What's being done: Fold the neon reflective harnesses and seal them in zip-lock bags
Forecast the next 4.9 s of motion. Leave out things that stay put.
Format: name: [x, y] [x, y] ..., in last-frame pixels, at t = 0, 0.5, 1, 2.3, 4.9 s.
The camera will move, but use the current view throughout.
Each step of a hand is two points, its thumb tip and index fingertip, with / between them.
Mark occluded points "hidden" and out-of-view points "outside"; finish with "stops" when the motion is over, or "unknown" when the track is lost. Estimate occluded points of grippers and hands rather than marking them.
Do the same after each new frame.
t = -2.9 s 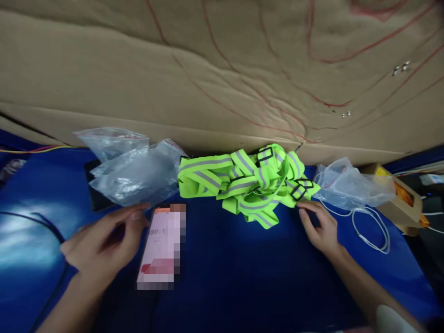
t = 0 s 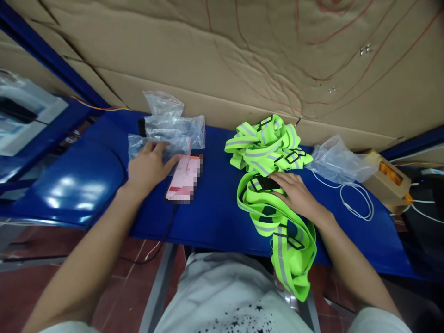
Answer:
neon green reflective harness with black buckle: [279, 227] [280, 225] [280, 226] [273, 207] hidden
stack of clear plastic bags: [168, 131] [167, 138] [166, 135] [178, 124] [178, 124]
left hand: [182, 153]/[169, 143] [175, 135]/[174, 134] [167, 118]/[162, 119] [265, 161]/[271, 149] unknown
right hand: [271, 193]/[267, 176] [273, 193]/[268, 178] [273, 193]/[269, 179] [317, 209]/[323, 185] unknown

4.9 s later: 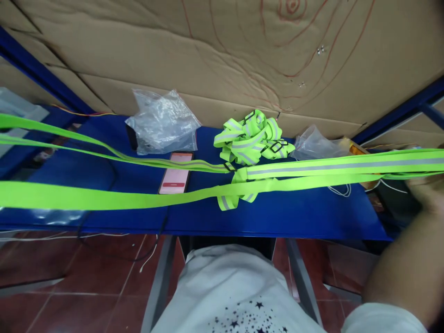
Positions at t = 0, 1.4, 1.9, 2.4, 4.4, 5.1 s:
neon green reflective harness with black buckle: hidden [241, 183] [238, 183] [243, 177] [281, 206] [252, 206]

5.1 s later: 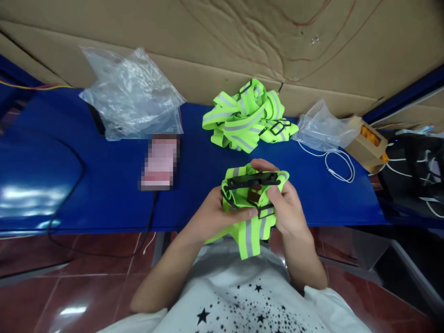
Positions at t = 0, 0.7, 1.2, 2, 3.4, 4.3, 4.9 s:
neon green reflective harness with black buckle: [250, 203] [253, 226] [249, 209] [240, 204] [284, 235] [250, 180] [250, 177]
right hand: [269, 184]/[260, 164] [281, 216]/[261, 185] [267, 220]/[262, 197] [252, 203]/[260, 168] [283, 177]/[271, 152] [256, 164]/[249, 142] [253, 151]/[241, 133]

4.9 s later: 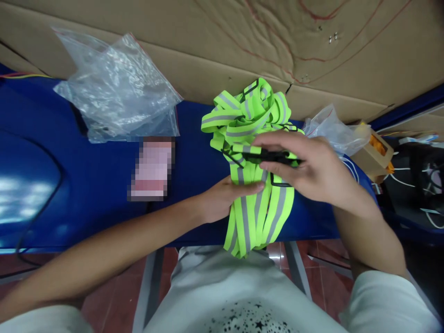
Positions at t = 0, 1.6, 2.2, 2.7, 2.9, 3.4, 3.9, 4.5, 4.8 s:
neon green reflective harness with black buckle: [258, 196] [246, 208] [246, 209] [251, 196] [249, 192] [253, 186] [249, 183] [240, 163] [245, 178]
left hand: [270, 187]/[270, 185] [251, 181]/[261, 188] [260, 192]/[259, 182] [247, 164]/[254, 161] [250, 178]/[250, 161] [247, 173]/[251, 151] [249, 176]/[247, 154] [243, 163]/[232, 139] [251, 185]/[249, 154]
right hand: [263, 168]/[251, 146] [262, 185]/[245, 169] [255, 184]/[252, 161] [255, 185]/[243, 168] [258, 181]/[252, 152] [256, 178]/[264, 160] [259, 189]/[252, 171] [265, 168]/[250, 151] [258, 188]/[255, 152]

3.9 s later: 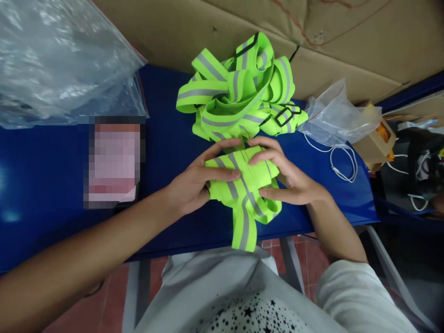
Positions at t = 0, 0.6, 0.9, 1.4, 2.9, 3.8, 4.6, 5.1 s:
neon green reflective harness with black buckle: [244, 183] [233, 158] [240, 179] [241, 178] [242, 185] [242, 161] [217, 159] [232, 167]
left hand: [245, 176]/[241, 144] [237, 161]/[221, 125] [248, 189]/[244, 147] [251, 184]/[247, 155] [242, 214]/[249, 168] [248, 169]/[244, 145] [242, 163]/[239, 140] [248, 165]/[240, 151]
right hand: [257, 190]/[249, 167] [264, 165]/[245, 141] [255, 190]/[252, 143] [250, 189]/[245, 142] [268, 196]/[263, 178] [248, 175]/[253, 143] [239, 201]/[225, 170] [241, 175]/[248, 142]

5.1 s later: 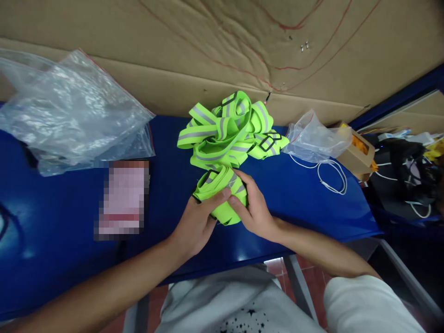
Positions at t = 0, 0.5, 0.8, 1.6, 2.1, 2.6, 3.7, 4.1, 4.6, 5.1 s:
neon green reflective harness with black buckle: [222, 192] [233, 204] [229, 205] [237, 213] [228, 207] [228, 202] [233, 178] [228, 174] [215, 164] [225, 199]
clear zip-lock bag: [316, 138] [320, 137] [316, 127] [255, 161] [256, 152] [237, 128] [198, 120] [196, 138] [212, 161] [241, 221]
left hand: [234, 190]/[230, 177] [247, 215]/[240, 191] [244, 212]/[244, 191] [249, 220]/[238, 190] [245, 205]/[241, 193] [235, 196]/[241, 181] [234, 188]/[231, 174] [234, 188]/[229, 170] [245, 203]/[246, 200] [219, 265]/[218, 212]
right hand: [231, 198]/[234, 170] [309, 122]/[314, 119] [301, 132]/[299, 127] [243, 198]/[230, 188] [242, 209]/[229, 196] [244, 203]/[241, 186] [244, 185]/[237, 173] [238, 186]/[237, 171] [236, 194]/[248, 176] [253, 202]/[247, 208]

